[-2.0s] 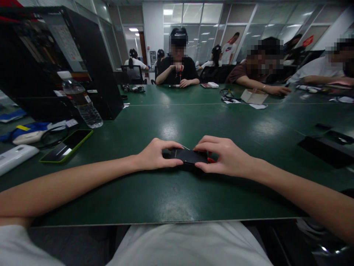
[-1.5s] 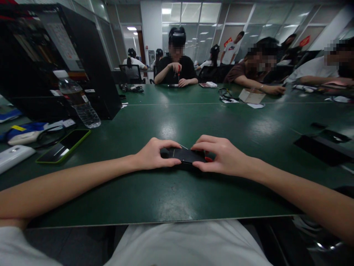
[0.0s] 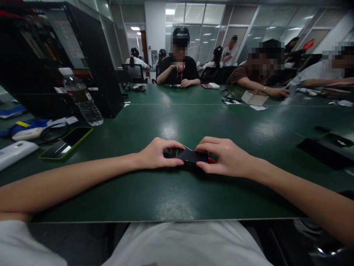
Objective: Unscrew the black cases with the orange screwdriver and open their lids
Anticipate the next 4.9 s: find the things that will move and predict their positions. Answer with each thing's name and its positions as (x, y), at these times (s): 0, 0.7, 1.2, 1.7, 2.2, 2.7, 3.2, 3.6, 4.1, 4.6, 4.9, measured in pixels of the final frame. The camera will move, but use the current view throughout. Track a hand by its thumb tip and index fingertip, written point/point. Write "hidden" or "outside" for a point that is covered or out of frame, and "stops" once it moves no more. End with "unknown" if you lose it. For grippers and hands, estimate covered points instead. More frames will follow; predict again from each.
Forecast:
black case with green circuit board: (190, 163) (188, 163) (188, 164) (187, 162) (186, 161) (256, 100) (285, 129) stops
flat black case lid: (190, 156) (188, 156) (189, 155) (187, 146) (181, 136) (184, 142) (184, 143) (189, 144) (191, 144) (287, 123) (285, 123)
left hand: (183, 165)/(186, 151) (182, 163)/(186, 151) (181, 159)/(185, 151) (178, 141)/(175, 149) (175, 132)/(174, 138) (178, 135)/(175, 144) (178, 136)/(175, 145) (180, 142)/(179, 142) (181, 149)/(185, 138) (180, 150)/(186, 148) (178, 148)/(184, 148)
right hand: (197, 165)/(195, 155) (196, 165)/(192, 156) (197, 161)/(191, 157) (200, 150)/(195, 142) (193, 171)/(185, 148) (259, 101)/(264, 95) (283, 129)/(293, 125) (231, 108)/(226, 112) (196, 148)/(197, 145) (287, 122)/(293, 123) (281, 122)/(288, 123)

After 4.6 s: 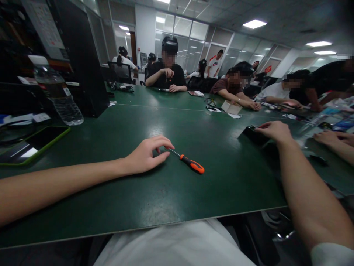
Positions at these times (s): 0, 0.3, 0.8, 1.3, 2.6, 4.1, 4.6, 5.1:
black case with slotted lid: (273, 151) (273, 151) (273, 151) (273, 151) (273, 151) (273, 151) (273, 151) (281, 154)
left hand: (169, 154)/(174, 151) (167, 151)/(173, 151) (167, 153)/(173, 155) (167, 153)/(173, 156) (167, 156)/(173, 158) (169, 158)/(176, 158) (168, 158)/(178, 154) (170, 162)/(179, 153)
right hand: (256, 130)/(260, 131) (251, 130)/(256, 131) (252, 129)/(256, 130) (251, 130)/(255, 131) (250, 133)/(251, 131) unknown

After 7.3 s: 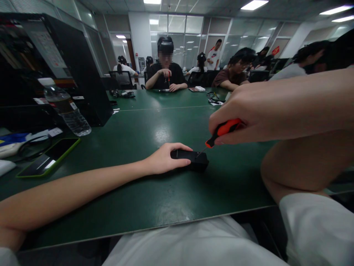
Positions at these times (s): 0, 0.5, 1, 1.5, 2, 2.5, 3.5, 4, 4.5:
black case with slotted lid: (191, 159) (185, 156) (186, 156) (186, 157) (186, 157) (186, 156) (185, 152) (182, 149) (182, 149)
orange and black screwdriver: hidden (217, 132) (215, 130) (213, 122) (212, 122) (210, 122) (211, 122) (208, 127) (215, 124)
left hand: (192, 163)/(193, 153) (186, 154)/(187, 144) (191, 158)/(189, 150) (188, 158)/(189, 151) (189, 158)/(190, 150) (188, 158)/(190, 150) (190, 164)/(192, 160) (187, 161)/(192, 153) (187, 165)/(194, 151)

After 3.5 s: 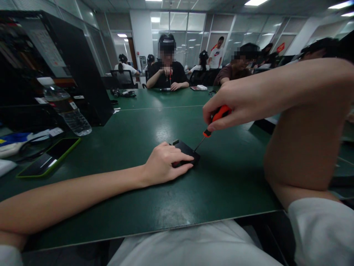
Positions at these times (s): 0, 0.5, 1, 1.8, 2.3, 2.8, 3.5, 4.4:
orange and black screwdriver: (213, 123) (210, 128) (218, 125) (213, 120) (210, 122) (210, 123) (210, 126) (202, 127)
left hand: (191, 166)/(193, 161) (188, 163)/(193, 154) (188, 166)/(195, 152) (188, 166)/(193, 154) (189, 164)/(191, 155) (189, 166)/(191, 157) (189, 173)/(193, 164) (189, 173)/(193, 164)
right hand: (206, 130)/(209, 126) (204, 133)/(206, 132) (207, 129)/(211, 126) (204, 124)/(204, 124) (203, 126)/(203, 125) (201, 127)/(201, 125) (202, 125)/(201, 124) (198, 135)/(191, 131)

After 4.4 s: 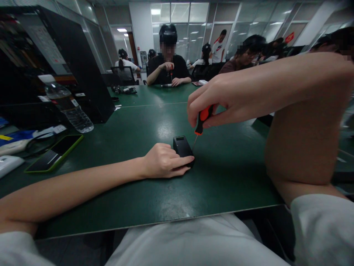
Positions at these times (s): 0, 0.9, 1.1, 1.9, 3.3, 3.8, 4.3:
orange and black screwdriver: (202, 121) (196, 121) (194, 121) hidden (185, 115) (184, 125) (185, 116)

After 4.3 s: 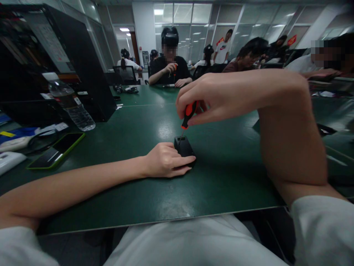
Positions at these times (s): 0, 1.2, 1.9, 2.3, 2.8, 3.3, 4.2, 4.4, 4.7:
right hand: (188, 122)/(185, 124) (184, 120)/(178, 123) (181, 119)/(175, 119) (188, 119)/(175, 124) (184, 123)/(171, 121) (178, 122)/(170, 119) unknown

